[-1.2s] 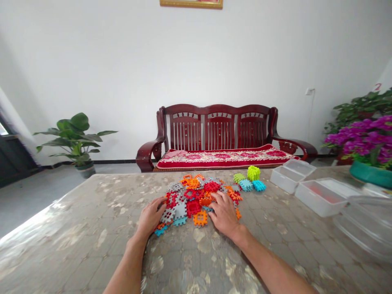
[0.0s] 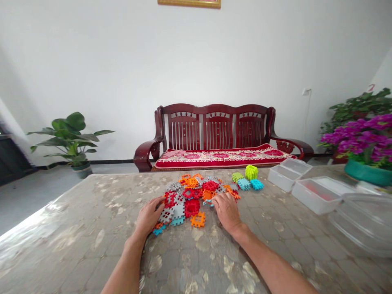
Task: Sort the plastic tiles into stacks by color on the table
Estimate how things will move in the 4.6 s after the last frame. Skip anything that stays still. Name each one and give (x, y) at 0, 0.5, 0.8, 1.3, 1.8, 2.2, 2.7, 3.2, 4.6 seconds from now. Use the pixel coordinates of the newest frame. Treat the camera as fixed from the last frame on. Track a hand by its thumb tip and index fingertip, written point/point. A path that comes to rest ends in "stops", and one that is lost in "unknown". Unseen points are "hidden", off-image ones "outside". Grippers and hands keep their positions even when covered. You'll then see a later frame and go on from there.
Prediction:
light blue open-center tile: (209, 203) (210, 205) (210, 206) (210, 208) (210, 210) (210, 214) (232, 188) (262, 186) (241, 185)
right hand: (213, 200)/(213, 203) (215, 197)/(215, 203) (214, 198)/(214, 203) (215, 198)/(213, 204) (214, 200)/(213, 206) (214, 201)/(209, 206) (235, 186)/(232, 183) (262, 186)/(264, 182) (241, 190)/(236, 186)

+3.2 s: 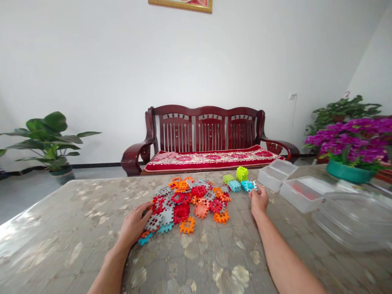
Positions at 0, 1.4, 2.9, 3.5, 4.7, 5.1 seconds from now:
light blue open-center tile: (252, 188) (231, 187) (234, 185) stops
light blue solid tile: (166, 227) (166, 227) (166, 227) (166, 227) (166, 226) (190, 212)
gray four-hole tile: hidden hidden hidden (155, 226) (158, 231) (164, 216)
right hand: (252, 188)/(254, 184) (231, 192)/(227, 188) (238, 186)/(235, 183) (195, 211)/(191, 210) (166, 233)/(164, 224) (173, 214)/(175, 218)

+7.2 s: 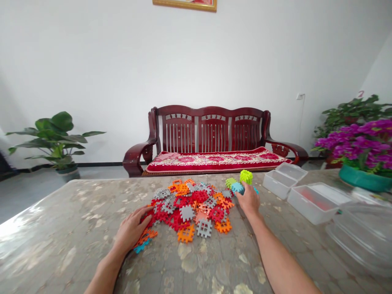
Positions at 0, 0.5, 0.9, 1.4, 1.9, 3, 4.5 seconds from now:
bright blue open-center tile: (142, 246) (142, 246) (141, 247) (152, 228) (203, 208) (221, 197) (246, 185)
left hand: (150, 214)/(154, 208) (140, 209)/(145, 203) (133, 209)/(137, 203) (136, 209)/(141, 203) (141, 211)/(146, 206) stops
right hand: (238, 191)/(242, 182) (194, 211)/(190, 209) (134, 256)/(141, 236) (157, 229)/(151, 222) (210, 199)/(205, 191) (225, 194)/(222, 191) (241, 188)/(246, 178)

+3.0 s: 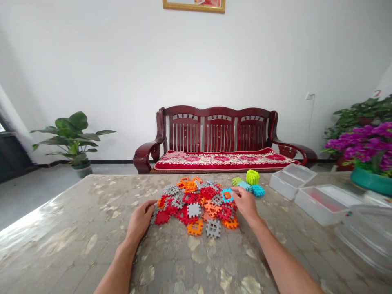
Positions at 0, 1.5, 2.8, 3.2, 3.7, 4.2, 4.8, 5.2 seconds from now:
bright blue open-center tile: (227, 195) (252, 184) (257, 188) stops
bright blue open-center tile: hidden hidden hidden hidden (184, 199) (182, 199) (193, 189) (217, 195)
left hand: (153, 205)/(157, 202) (153, 206)/(157, 202) (161, 205)/(162, 196) (177, 211)/(180, 201) (163, 207)/(165, 204) (159, 202)/(159, 192) (153, 204)/(156, 201) (154, 204)/(156, 203)
right hand: (232, 192)/(228, 189) (248, 187)/(252, 178) (258, 192)/(257, 182) (219, 205)/(214, 200) (196, 200)/(191, 201) (182, 204)/(183, 200) (199, 188)/(197, 191) (222, 192)/(220, 188)

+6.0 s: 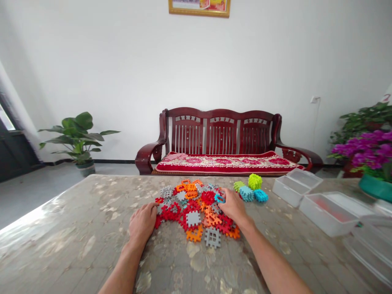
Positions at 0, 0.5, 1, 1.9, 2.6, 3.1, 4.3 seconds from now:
bright blue open-center tile: (219, 198) (219, 200) (259, 189) (259, 192) (258, 190) (257, 188) (260, 191)
right hand: (222, 204)/(221, 191) (221, 206)/(219, 191) (254, 191)/(257, 184) (257, 197)/(265, 187) (257, 194)/(262, 192) (255, 192)/(262, 188) (245, 197)/(251, 187)

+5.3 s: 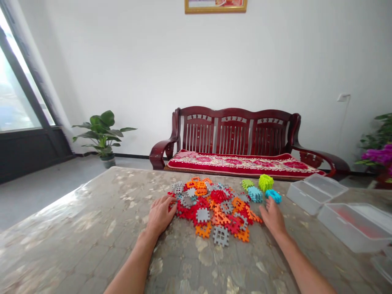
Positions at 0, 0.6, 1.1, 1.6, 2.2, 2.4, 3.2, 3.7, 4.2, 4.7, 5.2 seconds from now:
bright blue open-center tile: hidden (180, 202) hidden hidden (214, 212) stops
right hand: (260, 205)/(266, 195) (262, 207)/(261, 198) (262, 207)/(258, 200) (261, 207)/(256, 201) (262, 207)/(257, 201) (262, 207)/(257, 201) (261, 206)/(254, 202) (220, 193)/(219, 182) (209, 190)/(205, 186) (232, 189)/(226, 188) (225, 189)/(221, 187)

